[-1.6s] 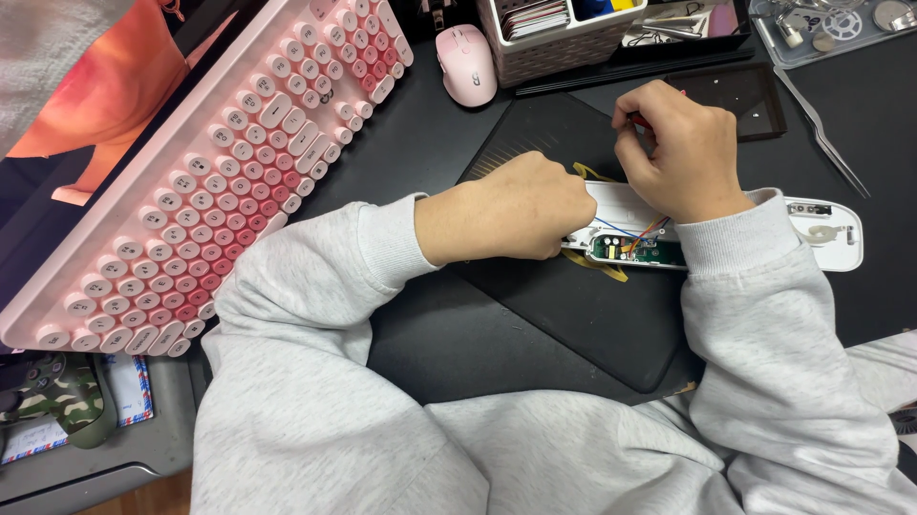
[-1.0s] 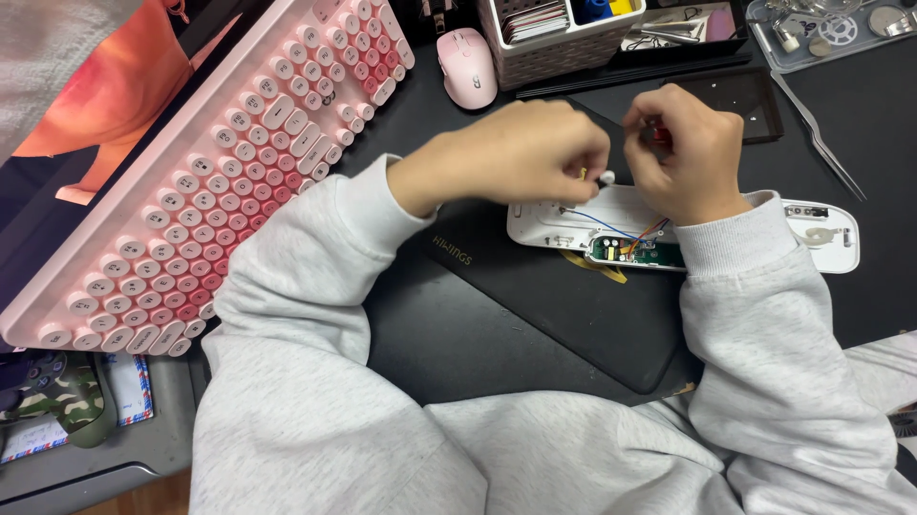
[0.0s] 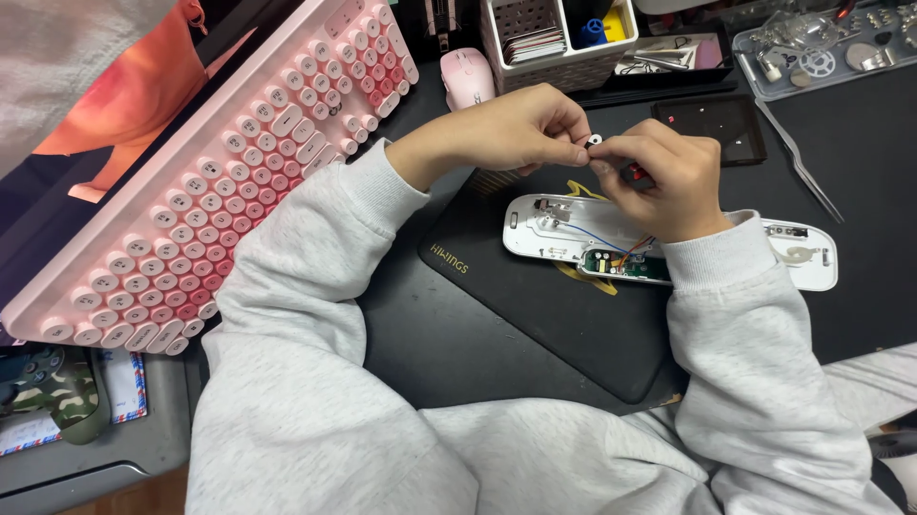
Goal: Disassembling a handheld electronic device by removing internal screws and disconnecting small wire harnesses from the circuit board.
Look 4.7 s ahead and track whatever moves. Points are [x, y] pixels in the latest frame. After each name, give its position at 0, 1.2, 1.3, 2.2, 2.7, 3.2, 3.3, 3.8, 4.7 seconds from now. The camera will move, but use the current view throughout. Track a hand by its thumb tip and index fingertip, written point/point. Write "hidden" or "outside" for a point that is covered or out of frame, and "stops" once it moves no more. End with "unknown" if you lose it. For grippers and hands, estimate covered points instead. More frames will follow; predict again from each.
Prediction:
red-handled screwdriver: [636, 175] [630, 179] [629, 178] [636, 183] [646, 184] [649, 190] [650, 189] [652, 196] [705, 213]
small black and white component: [593, 142] [595, 139] [596, 139] [600, 134] [606, 138] [605, 150] [606, 150] [593, 161] [584, 191]
left hand: [587, 160]/[574, 162] [590, 157]/[574, 165] [590, 157]/[573, 165] [594, 144]/[579, 158] [597, 158]/[590, 162] [597, 173]/[589, 172] [596, 173]/[589, 174] [578, 168]/[577, 171] [570, 195]/[558, 194]
right hand: [596, 150]/[594, 150] [599, 146]/[599, 149] [600, 146]/[598, 149] [599, 146]/[594, 147] [610, 144]/[600, 152] [602, 150]/[600, 163] [600, 154]/[600, 163] [592, 174]/[603, 169] [609, 246]/[585, 251]

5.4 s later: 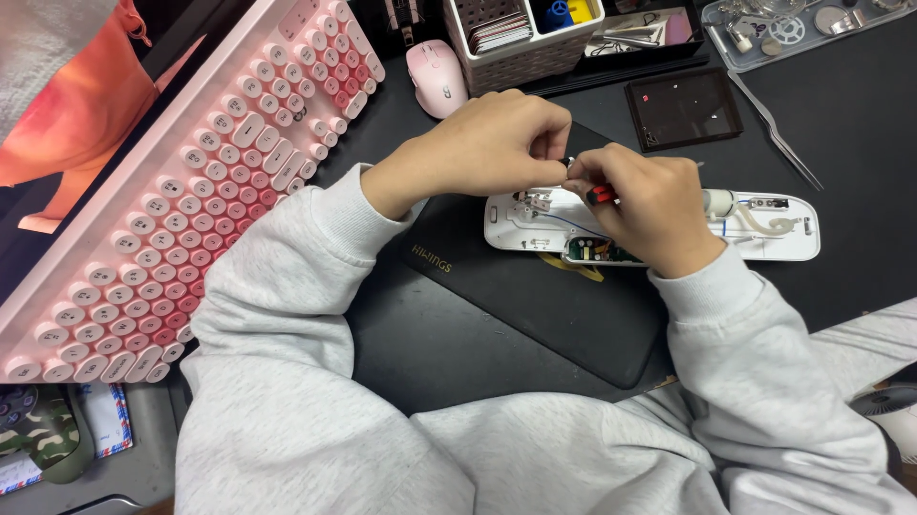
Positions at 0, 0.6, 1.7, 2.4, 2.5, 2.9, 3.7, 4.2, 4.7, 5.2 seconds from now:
red-handled screwdriver: [602, 195] [619, 203] [626, 189] [611, 203] [613, 210] [611, 221] [604, 235] [595, 243] [586, 258] [583, 258]
small black and white component: [567, 163] [573, 174] [573, 176] [564, 194] [563, 194] [562, 193] [555, 215] [550, 227] hidden hidden
left hand: [559, 173]/[545, 172] [558, 186]/[551, 180] [556, 174]/[564, 168] [545, 192]/[559, 187] [544, 190]/[559, 186] [547, 193]/[561, 188] [539, 219]/[544, 214] [532, 229]/[538, 226] [526, 242]/[532, 238] [527, 239]/[532, 235]
right hand: [582, 172]/[585, 175] [588, 170]/[587, 180] [576, 179]/[593, 183] [572, 190]/[575, 188] [570, 190]/[573, 187] [578, 188]/[574, 191] [570, 208]/[569, 212] [565, 223]/[568, 230] [555, 238]/[561, 239] [553, 236]/[561, 238]

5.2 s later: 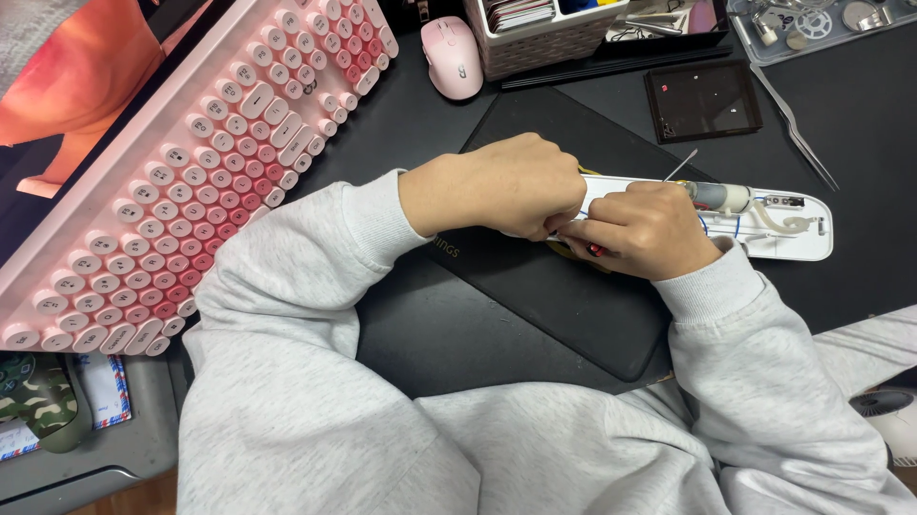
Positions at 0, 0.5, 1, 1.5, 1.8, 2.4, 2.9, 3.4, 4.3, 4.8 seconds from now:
right hand: [567, 225]/[574, 228] [568, 227]/[572, 228] [569, 227]/[575, 231] [568, 241]/[592, 244] [567, 235]/[585, 240] [568, 227]/[567, 224] [573, 223]/[571, 221] [571, 225]/[573, 222] [566, 233]/[578, 232] [568, 233]/[578, 232]

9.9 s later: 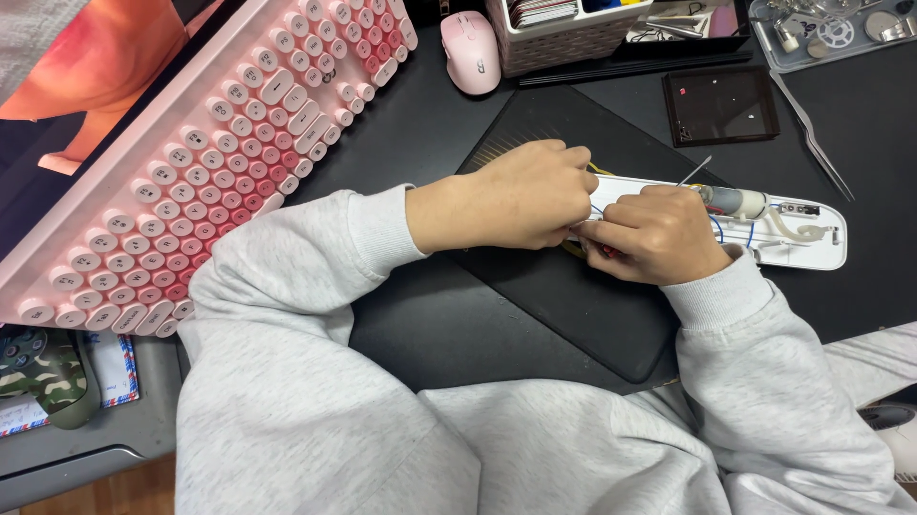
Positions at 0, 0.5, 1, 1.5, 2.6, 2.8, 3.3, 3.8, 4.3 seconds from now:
red-handled screwdriver: [606, 250] [607, 251] [607, 250] [696, 172] [650, 187] [650, 188] [650, 210] stops
left hand: [563, 224]/[564, 215] [563, 228]/[556, 217] [562, 231]/[555, 224] [562, 229]/[552, 226] [564, 232]/[564, 227] [565, 233]/[564, 228] [568, 233]/[564, 229] [570, 239]/[584, 232] [562, 238]/[582, 219]
right hand: [583, 233]/[590, 231] [582, 231]/[590, 229] [584, 230]/[591, 228] [732, 166]/[718, 138] [671, 192]/[673, 157] [670, 192]/[671, 158] [676, 226]/[667, 181] [661, 240]/[673, 181] [644, 227]/[680, 174]

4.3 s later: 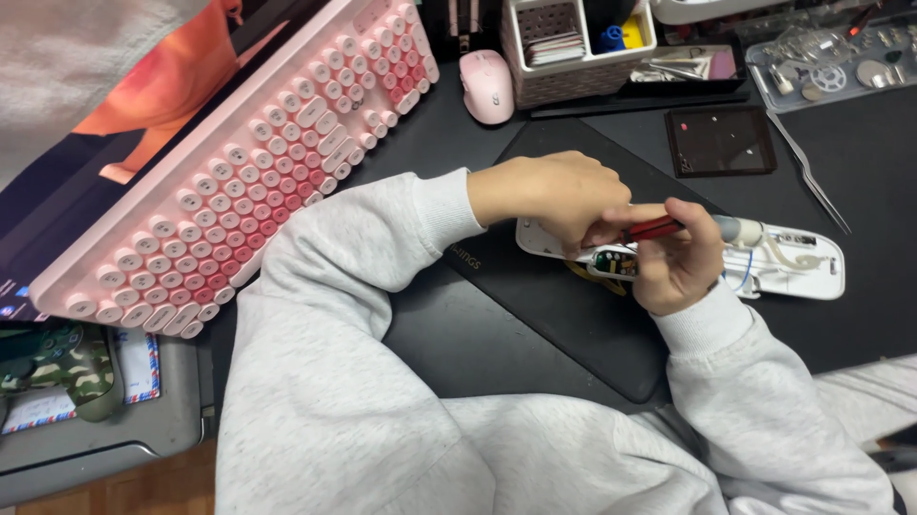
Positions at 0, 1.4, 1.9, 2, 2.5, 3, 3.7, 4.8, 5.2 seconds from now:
right hand: [640, 247]/[674, 199] [616, 236]/[676, 214] [641, 241]/[672, 209] [641, 242]/[672, 209] [640, 241]/[672, 208] [635, 235]/[669, 201] [624, 227]/[669, 189] [630, 236]/[671, 201] [611, 227]/[679, 205]

